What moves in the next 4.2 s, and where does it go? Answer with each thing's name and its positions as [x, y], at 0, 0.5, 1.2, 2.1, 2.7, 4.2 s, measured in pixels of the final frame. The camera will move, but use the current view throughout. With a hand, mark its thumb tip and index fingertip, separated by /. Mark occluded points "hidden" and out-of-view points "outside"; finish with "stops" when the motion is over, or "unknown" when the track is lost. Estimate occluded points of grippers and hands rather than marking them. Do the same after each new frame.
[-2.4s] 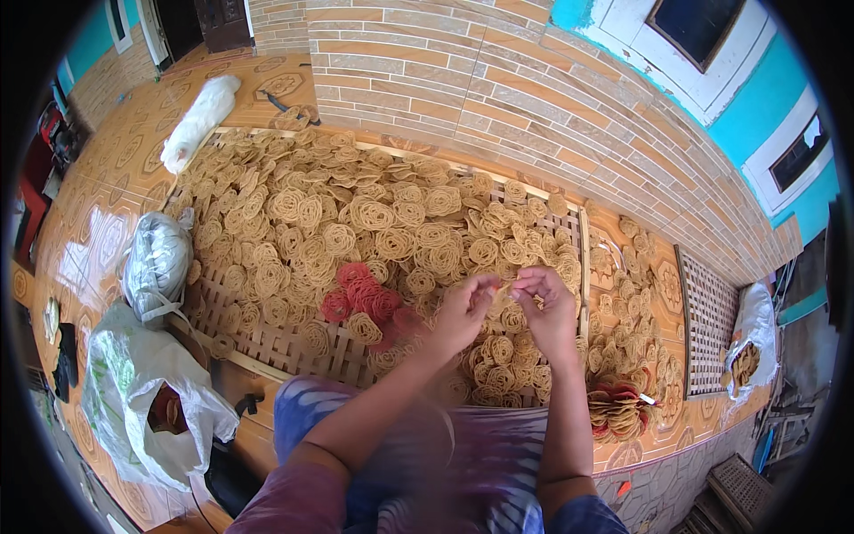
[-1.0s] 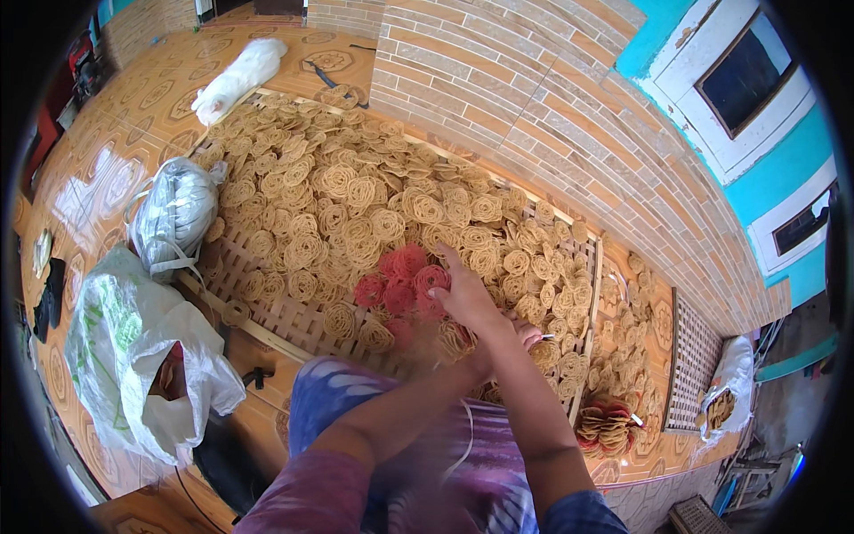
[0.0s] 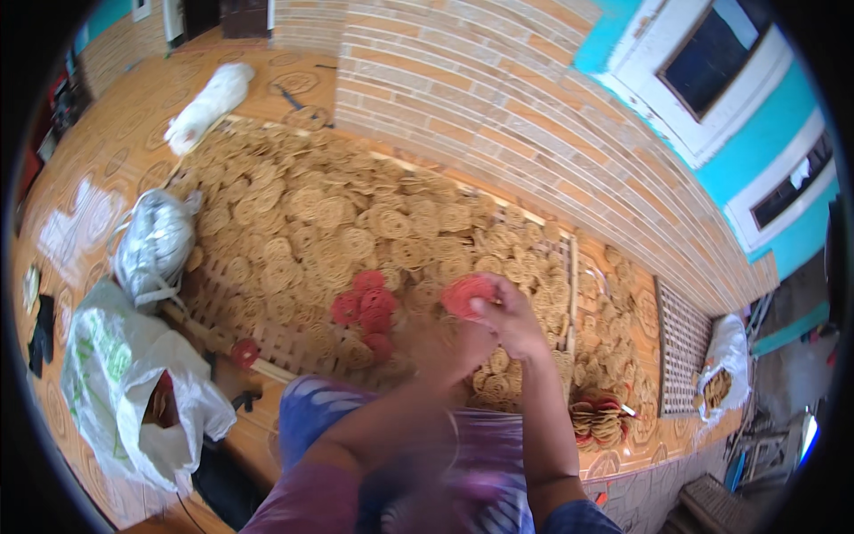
white string with threaded crackers: [434, 350] [457, 349] [460, 348] [463, 348] [466, 346] [498, 341]
red spiral cracker: [468, 296] [525, 303] [512, 305] [511, 313] [513, 312] [528, 327]
left hand: [503, 323]/[506, 320] [506, 319]/[504, 318] [496, 318]/[498, 318] [502, 317]/[506, 316] [502, 318]/[502, 309] [489, 373]/[484, 317]
right hand: [476, 302]/[478, 287] [521, 315]/[519, 298] [518, 319]/[519, 294] [523, 318]/[528, 295] [528, 319]/[533, 303] [576, 312]/[590, 323]

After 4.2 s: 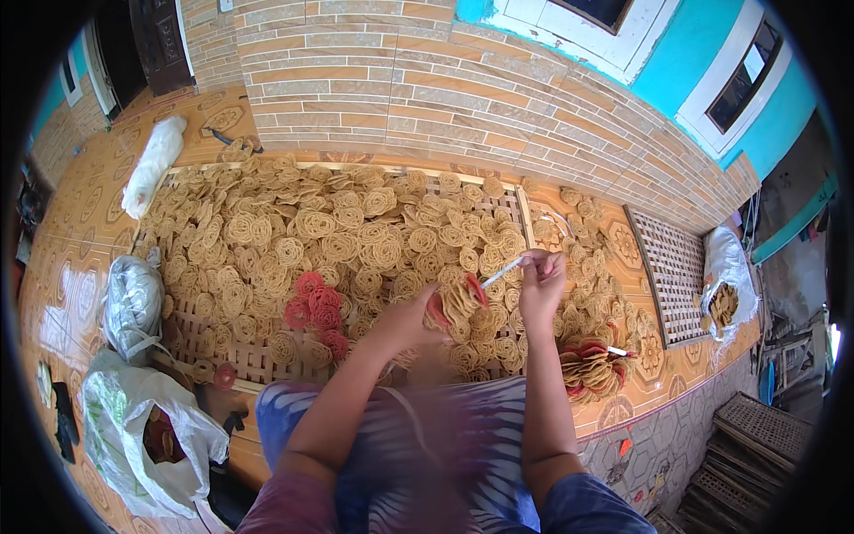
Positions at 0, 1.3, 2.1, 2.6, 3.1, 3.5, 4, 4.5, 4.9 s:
white string with threaded crackers: [447, 310] [443, 312] [408, 335] [393, 334] [400, 325] [403, 327] [399, 330] [403, 329] [406, 326]
red spiral cracker: [476, 288] [476, 295] [457, 320] [439, 335] hidden hidden hidden hidden [440, 332]
tan spiral cracker: hidden hidden hidden hidden [467, 266] [465, 270] [454, 268] [433, 272] [425, 273]
left hand: [447, 344]/[431, 289] [434, 338]/[426, 301] [467, 330]/[465, 310] [449, 293]/[453, 295] [415, 262]/[422, 261] [418, 270]/[420, 270] [433, 287]/[431, 291] [432, 284]/[431, 287] [417, 265]/[422, 266]
right hand: [522, 260]/[539, 269] [524, 261]/[540, 266] [522, 262]/[539, 268] [487, 256]/[490, 247] [464, 283]/[465, 262] [468, 293]/[465, 266] [462, 267]/[464, 264] [444, 276]/[445, 271] [437, 275]/[436, 261]

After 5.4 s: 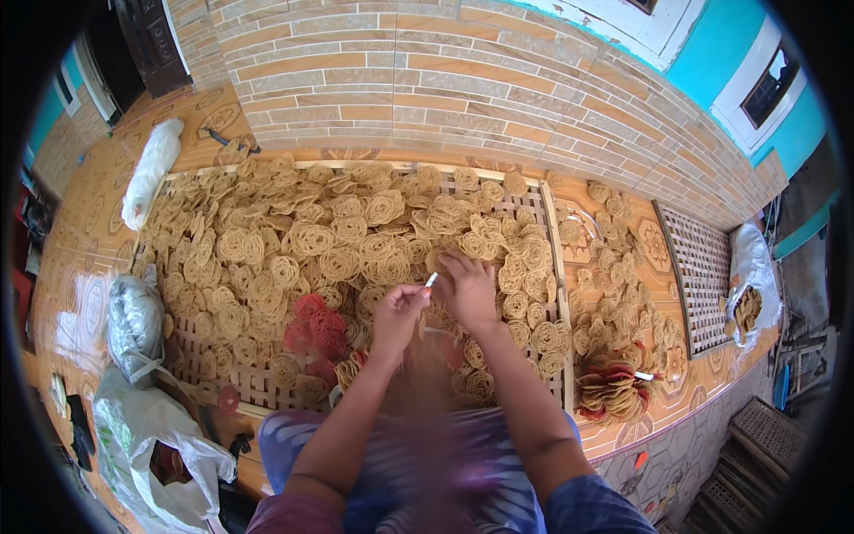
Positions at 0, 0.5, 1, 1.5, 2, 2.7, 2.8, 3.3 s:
tan spiral cracker: [442, 262] [439, 272] [432, 282] [433, 283] [438, 314] hidden hidden hidden
tan spiral cracker: hidden hidden hidden hidden [459, 290] [438, 281] [436, 282] [427, 284]
right hand: [445, 272]/[444, 255] [448, 264]/[446, 265] [437, 281]/[438, 272] [443, 282]/[448, 259] [457, 297]/[453, 276] [451, 274]/[441, 265] [446, 277]/[438, 265] [438, 285]/[431, 264]

